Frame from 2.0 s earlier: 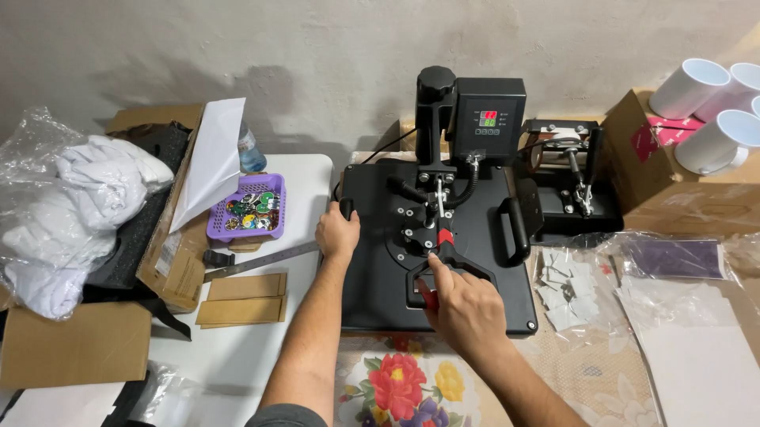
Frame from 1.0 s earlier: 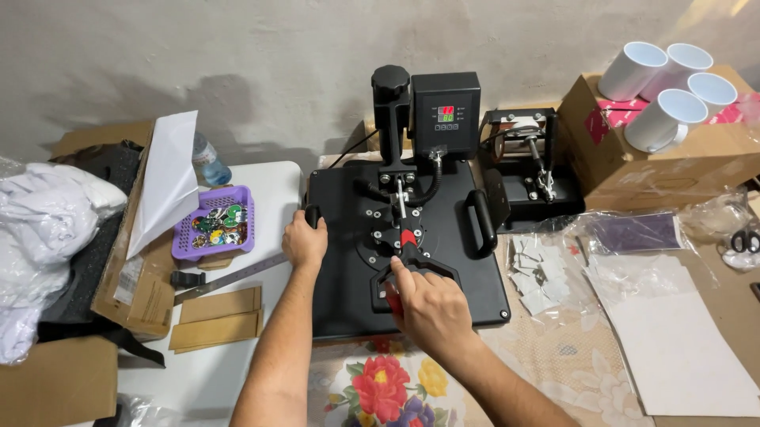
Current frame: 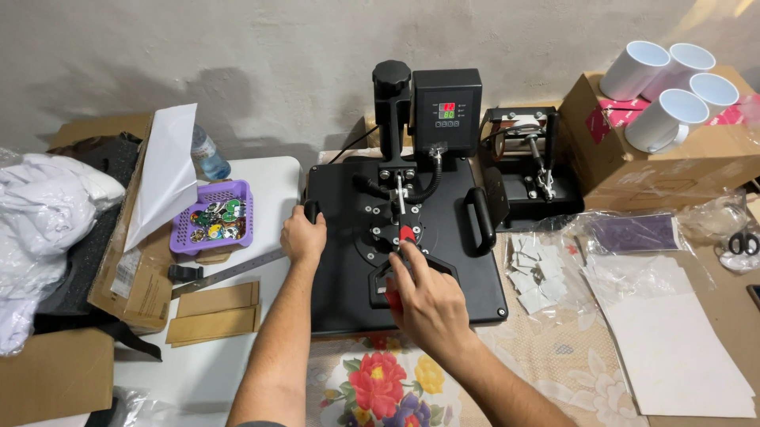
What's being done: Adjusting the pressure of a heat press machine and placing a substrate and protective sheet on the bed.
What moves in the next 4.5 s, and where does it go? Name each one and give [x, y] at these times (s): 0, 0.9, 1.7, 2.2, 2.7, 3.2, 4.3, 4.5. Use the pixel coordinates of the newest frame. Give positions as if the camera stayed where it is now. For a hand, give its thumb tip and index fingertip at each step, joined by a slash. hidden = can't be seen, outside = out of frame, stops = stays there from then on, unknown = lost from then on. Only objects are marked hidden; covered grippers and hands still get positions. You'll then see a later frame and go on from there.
right hand: [394, 277]/[393, 258] [396, 274]/[394, 256] [397, 284]/[394, 257] [401, 281]/[395, 258] [393, 285]/[393, 256] [411, 273]/[396, 256] [408, 279]/[391, 257] [398, 275]/[394, 258]

